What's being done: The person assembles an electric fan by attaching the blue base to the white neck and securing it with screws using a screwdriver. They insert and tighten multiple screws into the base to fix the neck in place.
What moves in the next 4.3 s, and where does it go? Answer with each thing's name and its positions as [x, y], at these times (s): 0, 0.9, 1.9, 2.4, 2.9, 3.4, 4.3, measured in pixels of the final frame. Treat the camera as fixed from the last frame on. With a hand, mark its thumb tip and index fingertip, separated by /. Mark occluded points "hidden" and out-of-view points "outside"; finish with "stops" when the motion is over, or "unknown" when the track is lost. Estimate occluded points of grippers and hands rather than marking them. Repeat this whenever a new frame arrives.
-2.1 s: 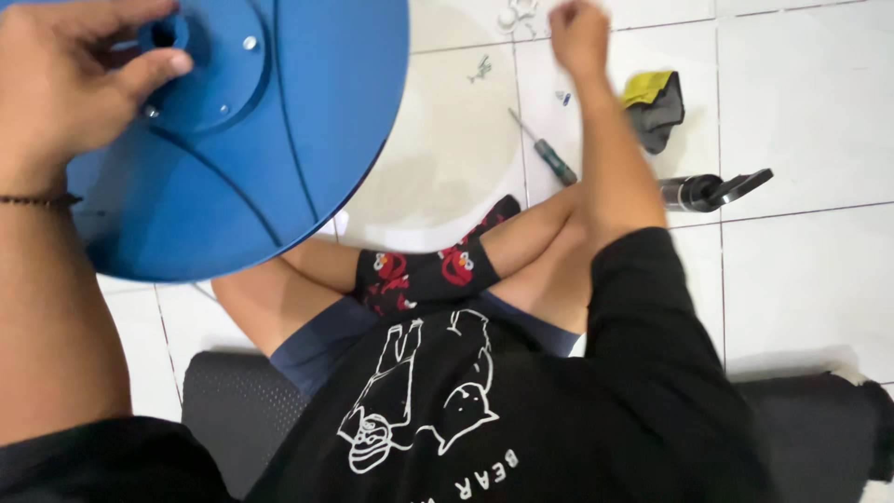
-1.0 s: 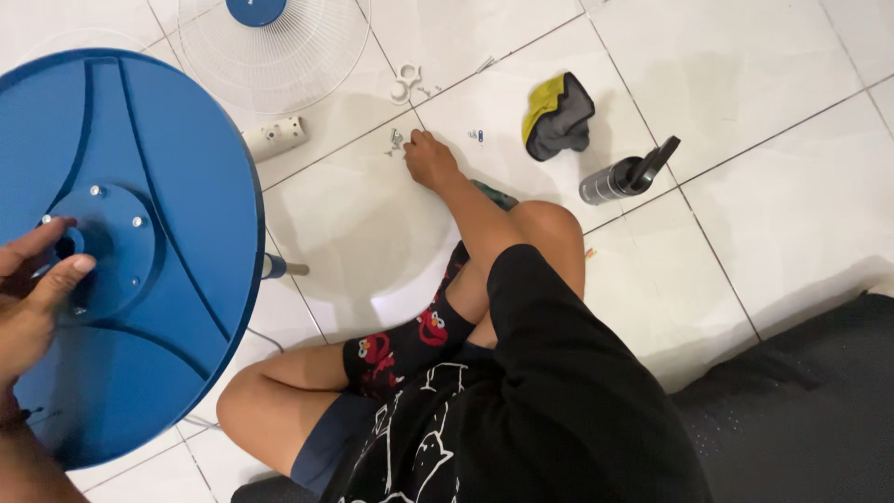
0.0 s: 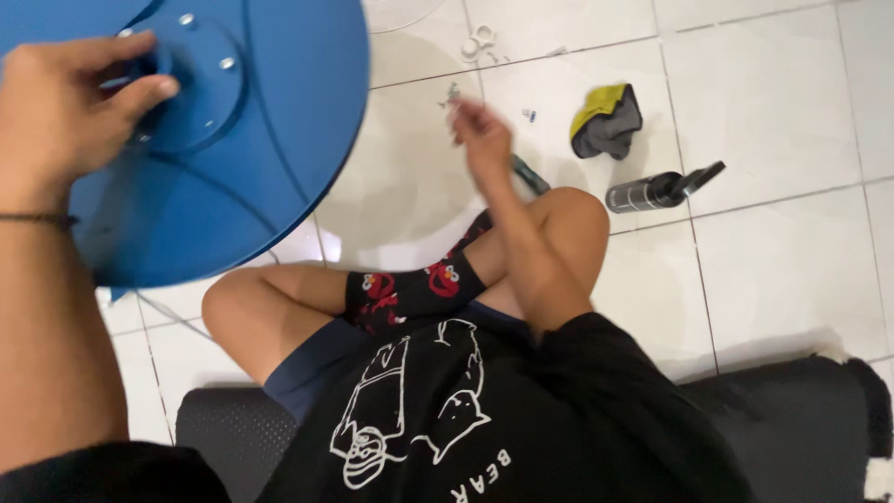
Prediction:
round blue fan base: [147, 73] [215, 86] [218, 77] [221, 78] stops
small silver screw: [454, 109] [264, 103] [266, 94] [267, 104] [267, 114] [273, 105] [267, 97]
left hand: [167, 89]/[141, 41] [240, 102]/[210, 65] [241, 90]/[210, 57] [242, 85]/[209, 47] [239, 97]/[207, 54] [243, 99]/[213, 57] [240, 95]/[205, 56]
right hand: [453, 111]/[450, 98] [262, 99]/[257, 93] [275, 96]/[262, 85] [270, 100]/[284, 79] [277, 112]/[273, 100] [285, 104]/[270, 99] [282, 97]/[264, 88]

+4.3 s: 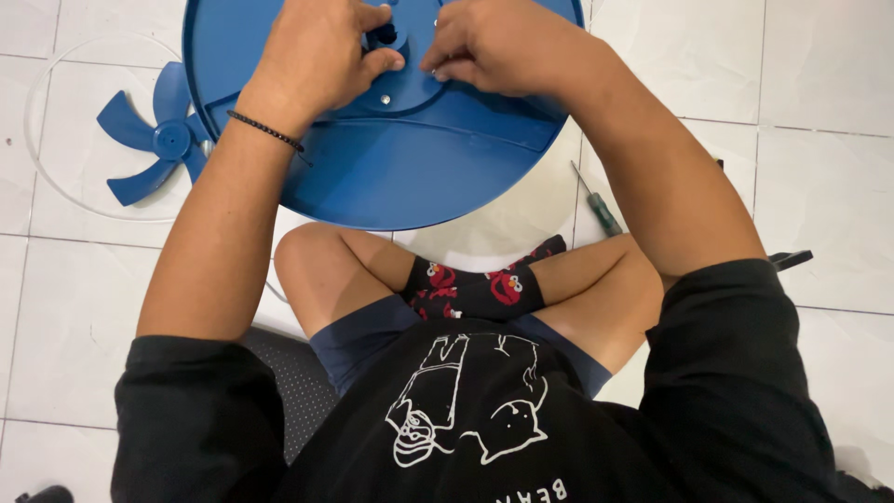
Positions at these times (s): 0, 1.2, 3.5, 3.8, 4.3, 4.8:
green-handled screwdriver: [595, 201] [595, 201] hidden [426, 14] outside outside
small silver screw: [427, 73] [427, 83] hidden [402, 99] [394, 82] [406, 81]
left hand: [397, 64]/[381, 21] [384, 69]/[371, 31] [396, 91]/[388, 8] [397, 95]/[388, 16] [389, 89]/[388, 39] [397, 93]/[399, 65]
right hand: [442, 77]/[428, 64] [655, 26]/[644, 44] unknown

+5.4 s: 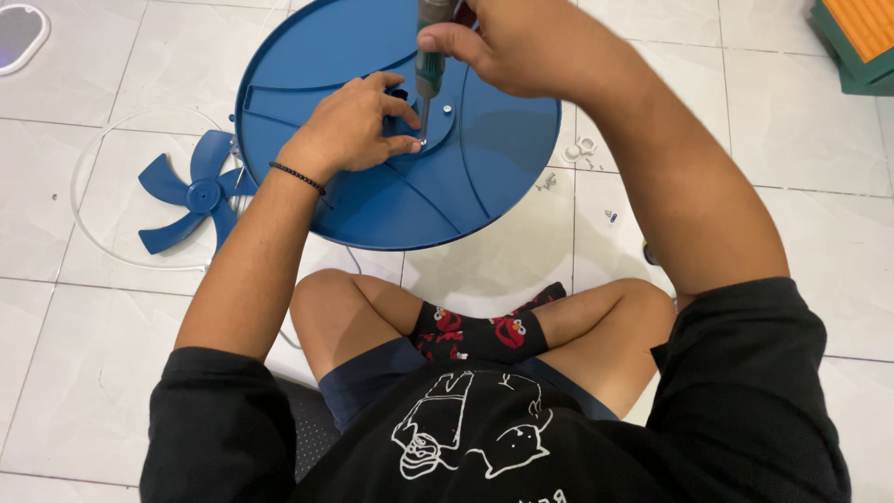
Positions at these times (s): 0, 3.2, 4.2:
round blue fan base: [398, 112] [450, 132] [451, 151]
green-handled screwdriver: [430, 67] [496, 97] [461, 200]
small silver screw: [422, 141] [509, 176] [429, 198]
left hand: [416, 150]/[413, 126] [455, 147]/[455, 117] [456, 177]/[450, 127]
right hand: [427, 35]/[435, 21] [453, 80]/outside [458, 220]/[466, 184]

